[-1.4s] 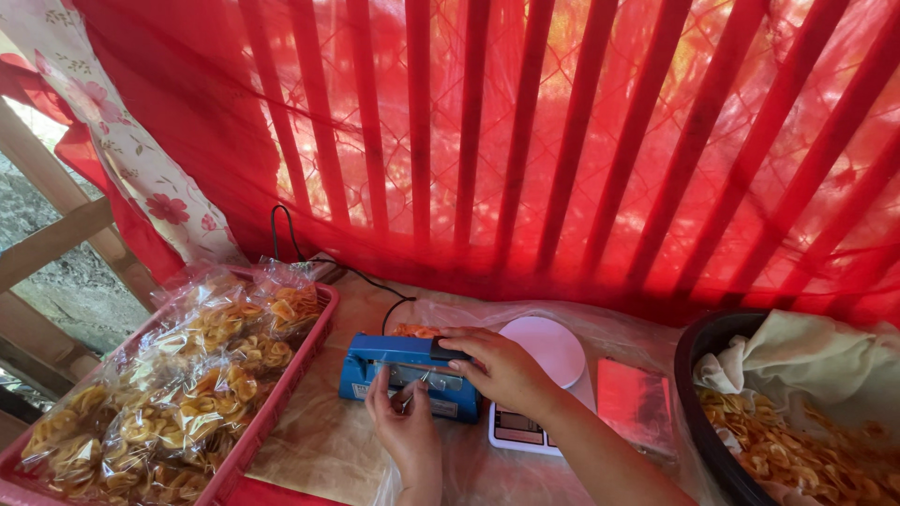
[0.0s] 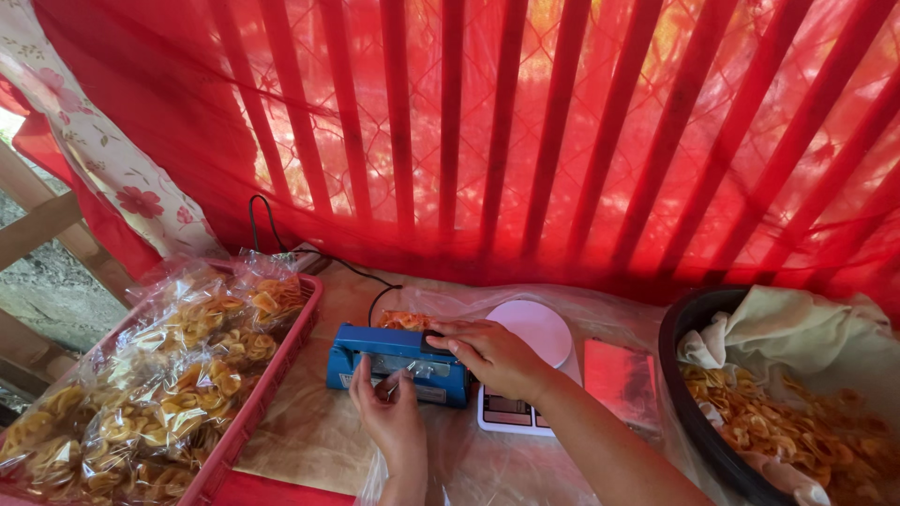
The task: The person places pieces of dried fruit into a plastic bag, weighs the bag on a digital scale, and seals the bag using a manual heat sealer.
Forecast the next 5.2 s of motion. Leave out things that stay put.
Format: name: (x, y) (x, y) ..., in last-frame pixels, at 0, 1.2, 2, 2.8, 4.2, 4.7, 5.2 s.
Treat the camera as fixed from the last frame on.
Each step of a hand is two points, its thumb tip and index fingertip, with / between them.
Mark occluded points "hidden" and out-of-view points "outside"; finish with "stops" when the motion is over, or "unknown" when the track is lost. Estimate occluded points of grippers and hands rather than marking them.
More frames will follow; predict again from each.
clear bag of dried fruit chips: (402, 323) (405, 356) (400, 325) (401, 331) (403, 331) (403, 356) (492, 373)
left hand: (405, 373)/(367, 356) (403, 370)/(364, 352) (406, 370)/(370, 354) (407, 369)/(367, 354) (401, 365)/(413, 376) (397, 362)/(409, 373) (488, 338)/(496, 351)
right hand: (451, 344)/(428, 338) (436, 335)/(412, 323) (435, 360)/(417, 339) (447, 363)/(423, 345) (449, 362)/(425, 346) (434, 340)/(412, 320) (485, 389)/(489, 345)

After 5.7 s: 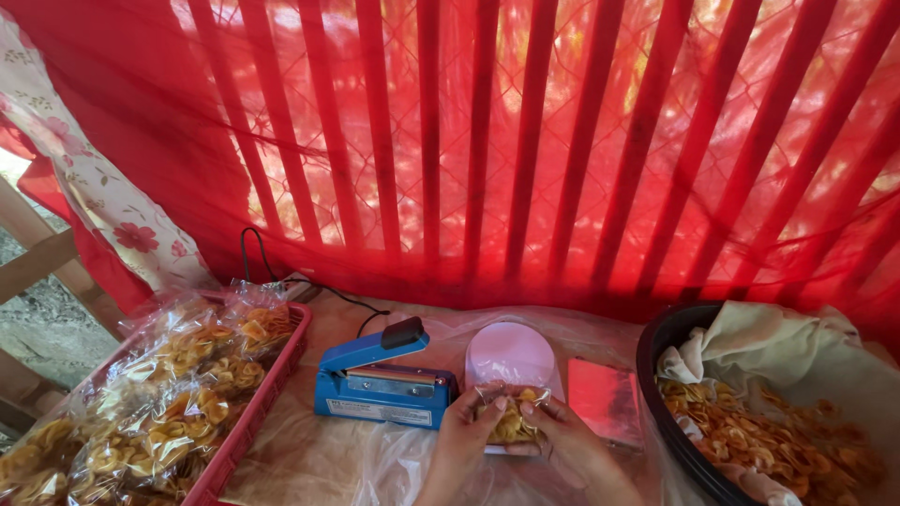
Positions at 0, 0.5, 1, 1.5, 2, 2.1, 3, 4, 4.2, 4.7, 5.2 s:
clear bag of dried fruit chips: (512, 415) (507, 423) (284, 336) (211, 325) (219, 345) stops
small clear plastic bag: (603, 401) (603, 401) (603, 401) (603, 401) (603, 401) (603, 401) (606, 391) (608, 409) (605, 407) (600, 410) (572, 428)
left hand: (502, 402)/(505, 388) (494, 401)/(505, 400) (253, 319)/(267, 331) (260, 323)/(230, 297) (321, 351)/(297, 324) (435, 388)/(430, 372) (593, 406)/(598, 405) (564, 415)/(572, 421) (560, 416)/(558, 434) (562, 416)/(551, 430) (556, 419)/(549, 425)
right hand: (527, 404)/(508, 394) (526, 419)/(509, 412) (537, 420)/(498, 411) (533, 418)/(498, 412) (605, 396)/(593, 388) (623, 420)/(615, 405) (614, 439)/(608, 417) (656, 421)/(645, 408) (652, 423)/(641, 411) (636, 427)/(648, 406) (585, 419)/(598, 405)

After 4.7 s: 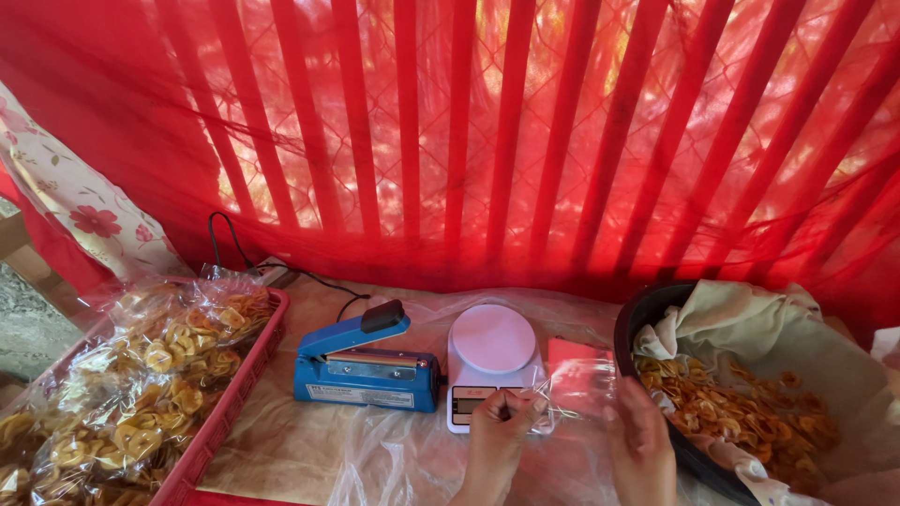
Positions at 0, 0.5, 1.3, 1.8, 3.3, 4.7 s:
small clear plastic bag: (578, 395) (551, 414) (575, 367) (573, 362) (574, 362) (585, 383)
left hand: (541, 402)/(530, 416) (535, 406)/(528, 412) (540, 351)/(556, 336) (543, 344)/(555, 326) (542, 352)/(557, 332) (564, 372)/(578, 344)
right hand: (611, 411)/(623, 389) (563, 404)/(575, 390) (725, 436)/(713, 392) (723, 417)/(707, 387) (723, 427)/(709, 395) (731, 409)/(730, 389)

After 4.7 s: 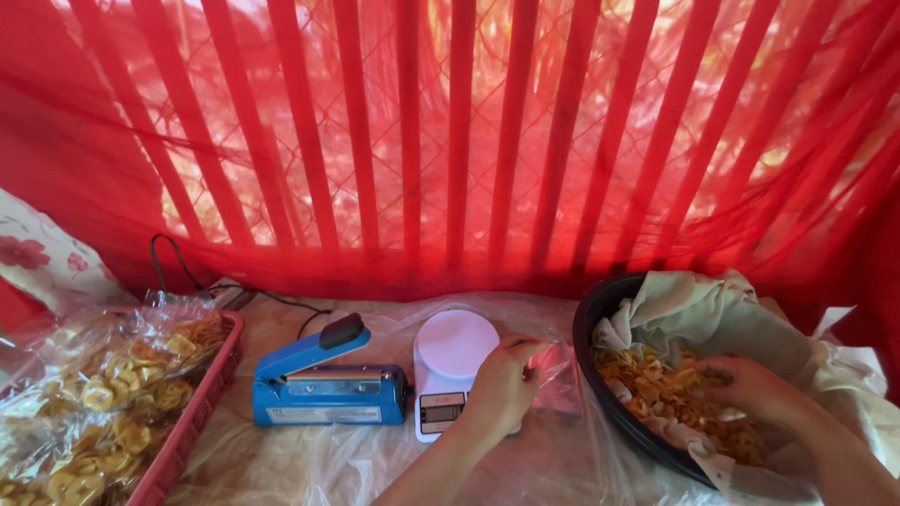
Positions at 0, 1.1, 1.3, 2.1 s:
small clear plastic bag: (555, 379) (564, 387) (564, 387) (569, 396)
handful of dried fruit chips: (702, 381) (565, 343) (563, 347) (570, 372)
left hand: (535, 369)/(546, 341) (561, 364)/(555, 328) (559, 363)/(550, 324) (552, 362)/(550, 324)
right hand: (690, 391)/(688, 372) (566, 357)/(559, 330) (565, 360)/(563, 338) (569, 365)/(563, 347)

